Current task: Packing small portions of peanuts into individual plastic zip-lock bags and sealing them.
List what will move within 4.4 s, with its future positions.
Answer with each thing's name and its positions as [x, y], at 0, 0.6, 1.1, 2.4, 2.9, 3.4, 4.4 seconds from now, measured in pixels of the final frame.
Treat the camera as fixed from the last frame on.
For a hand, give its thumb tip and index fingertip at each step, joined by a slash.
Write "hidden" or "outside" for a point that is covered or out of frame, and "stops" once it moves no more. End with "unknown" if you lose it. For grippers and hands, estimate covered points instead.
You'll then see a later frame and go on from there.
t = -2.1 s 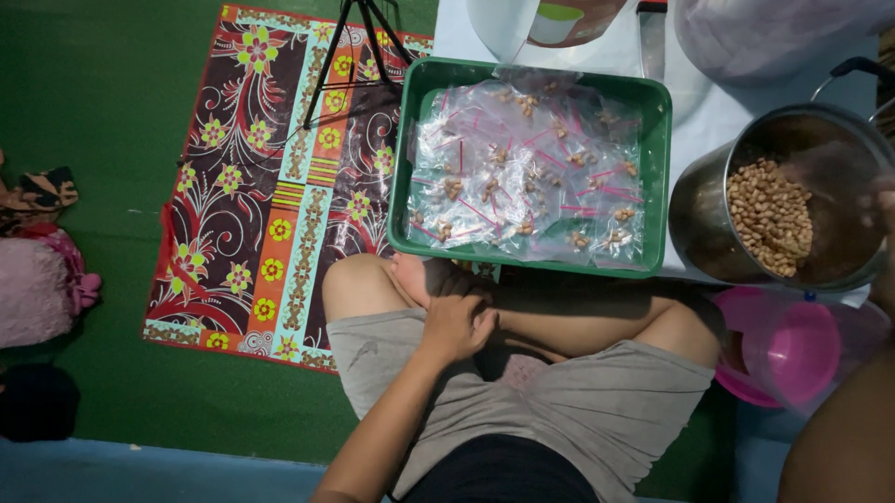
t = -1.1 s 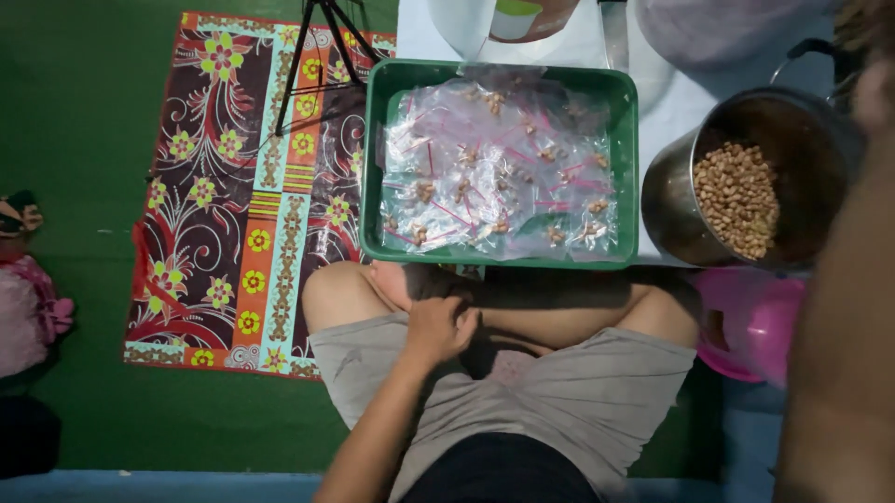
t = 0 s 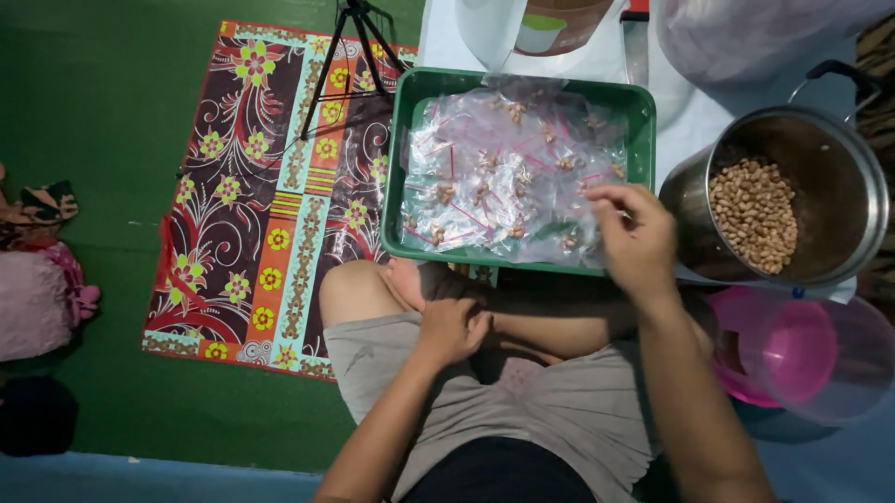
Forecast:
small zip-lock bag of peanuts: [582, 200] [548, 334] [531, 337] [531, 331] [523, 333] [524, 341] [525, 342]
left hand: [488, 318]/[476, 307] [514, 339]/[522, 298] [521, 332]/[516, 322] [525, 351]/[523, 343] [530, 363]/[525, 355] [519, 342]/[513, 351] [514, 342]/[500, 352]
right hand: [596, 207]/[585, 199] [584, 310]/[574, 303] [543, 330]/[545, 299] [530, 353]/[537, 334] [532, 348]/[533, 339] [528, 346]/[534, 349] [543, 330]/[540, 322]

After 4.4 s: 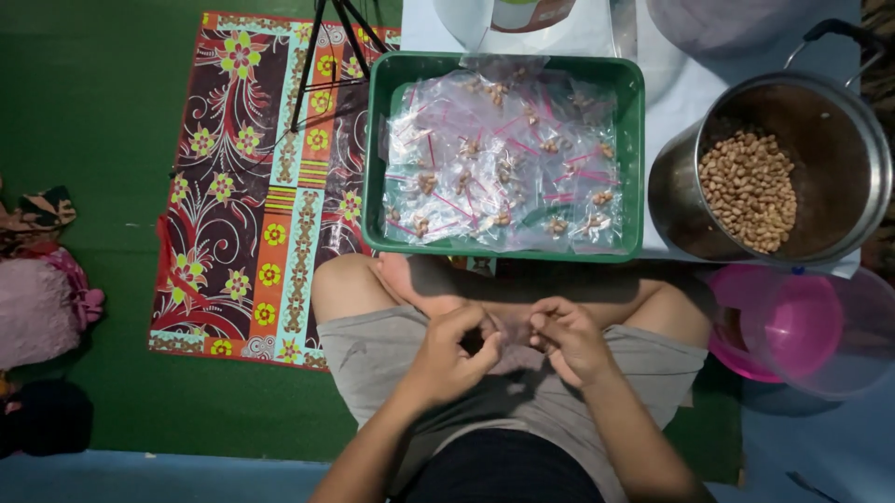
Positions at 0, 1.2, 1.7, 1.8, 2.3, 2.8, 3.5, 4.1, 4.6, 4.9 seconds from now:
small zip-lock bag of peanuts: [516, 333] [817, 165] hidden hidden hidden hidden hidden hidden hidden hidden
small zip-lock bag of peanuts: hidden hidden hidden hidden hidden hidden [548, 281] [543, 336] [528, 310] [524, 333]
left hand: [499, 335]/[485, 346] [485, 303]/[475, 297] [486, 303]/[473, 293] [485, 302]/[471, 295] [485, 297]/[475, 290] [486, 302]/[472, 293] [497, 319]/[500, 299] [532, 367]/[526, 349] [512, 322]/[509, 300] [518, 341]/[519, 315]
right hand: [538, 318]/[535, 310] [873, 151]/[871, 133] unknown

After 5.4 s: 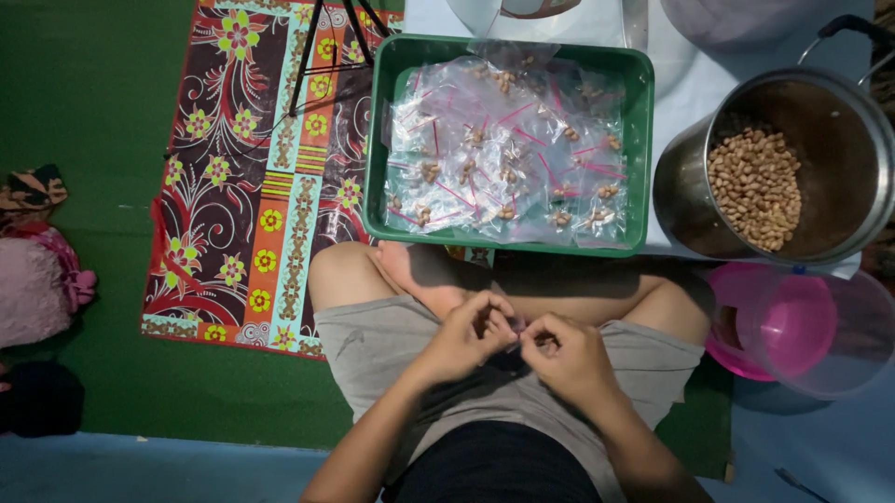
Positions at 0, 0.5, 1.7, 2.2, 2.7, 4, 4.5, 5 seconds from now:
small zip-lock bag of peanuts: [517, 324] [521, 314] [519, 326] [531, 313] [848, 159] hidden hidden hidden
left hand: [512, 338]/[511, 312] [520, 329]/[521, 313] [501, 333]/[505, 325] [501, 317]/[493, 305] [494, 298]/[488, 293] [490, 293]/[484, 290] [487, 297]/[482, 293] [490, 305]/[487, 293]
right hand: [520, 339]/[526, 339] [528, 334]/[534, 333] [533, 327]/[519, 286] [580, 305]/[578, 292] outside outside [548, 176]/[546, 156] [607, 191]/[610, 186]

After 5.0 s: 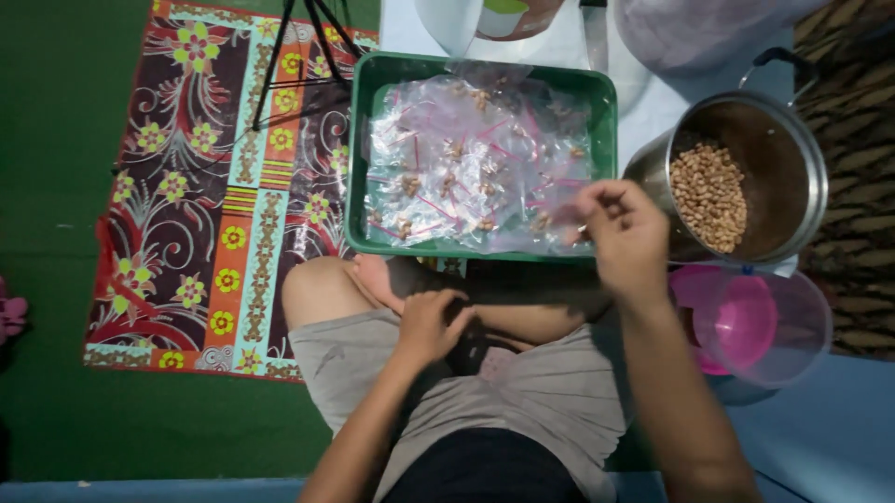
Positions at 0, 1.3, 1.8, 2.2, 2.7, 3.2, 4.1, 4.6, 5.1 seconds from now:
small zip-lock bag of peanuts: [571, 217] [510, 331] [496, 328] [496, 322] [490, 320] [484, 322] [489, 318] [496, 338] [742, 219]
left hand: [467, 313]/[464, 301] [508, 363]/[496, 346] [486, 334]/[486, 326] [485, 334]/[486, 329] [488, 344]/[484, 337] [478, 322]/[477, 332] [474, 328]/[476, 323] [480, 345]/[481, 325] [469, 316]/[456, 307]
right hand: [578, 200]/[580, 195] [520, 303]/[531, 286] [501, 330]/[503, 313] [499, 321]/[515, 303] [486, 339]/[490, 326] [492, 334]/[494, 323] [496, 329]/[508, 295] [516, 318]/[515, 308] [825, 265]/[832, 262]

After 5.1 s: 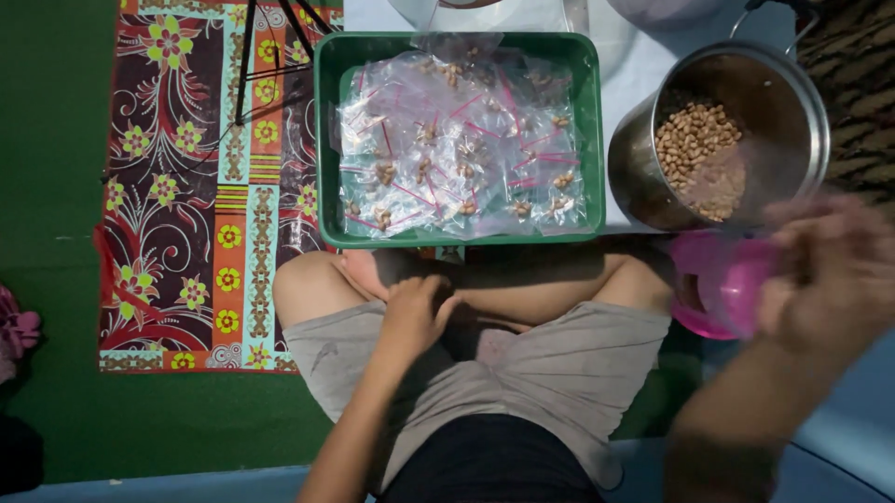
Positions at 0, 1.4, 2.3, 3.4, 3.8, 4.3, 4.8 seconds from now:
small zip-lock bag of peanuts: [551, 124] [551, 124] [527, 177] [472, 304] [466, 303] [470, 311] [471, 302]
left hand: [456, 297]/[443, 288] [458, 292]/[445, 290] [451, 297]/[445, 290] [471, 326]/[472, 320] [480, 334]/[478, 326] [471, 317]/[468, 322] [466, 321]/[465, 309]
right hand: [822, 224]/[830, 219] outside/[724, 3] [545, 180]/[549, 171] [473, 325]/[488, 312] [479, 326]/[481, 313] stops

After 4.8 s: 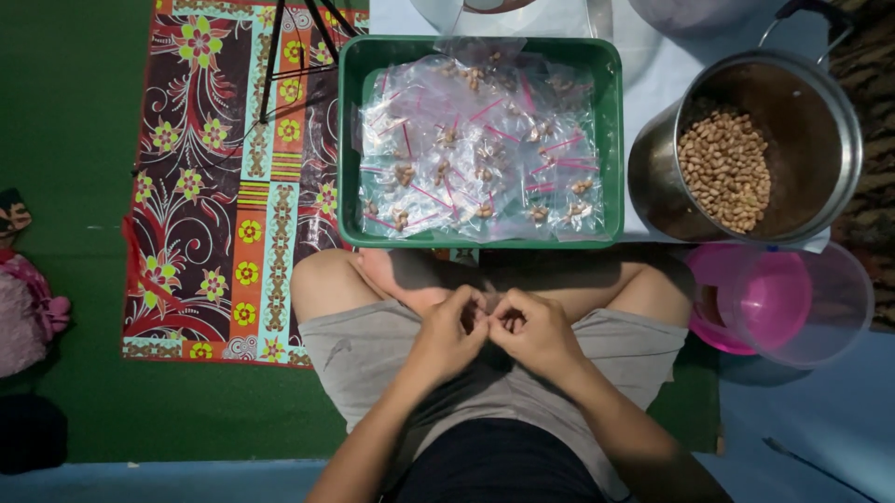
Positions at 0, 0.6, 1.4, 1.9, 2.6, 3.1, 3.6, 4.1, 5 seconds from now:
small zip-lock bag of peanuts: [488, 303] [495, 311] [624, 250] [726, 175] [781, 146] hidden hidden hidden hidden
small zip-lock bag of peanuts: hidden hidden hidden hidden hidden hidden hidden [527, 187] [508, 303]
left hand: [482, 322]/[482, 310] [479, 322]/[477, 311] [466, 300]/[459, 288] [470, 295]/[464, 286] [469, 292]/[463, 285] [470, 293]/[456, 288] [468, 293]/[454, 289] [470, 294]/[457, 288] [490, 330]/[491, 304]
right hand: [494, 324]/[499, 321] [509, 300]/[508, 270] [694, 267]/[686, 247] [775, 177]/[780, 156] [847, 134]/[834, 127] unknown

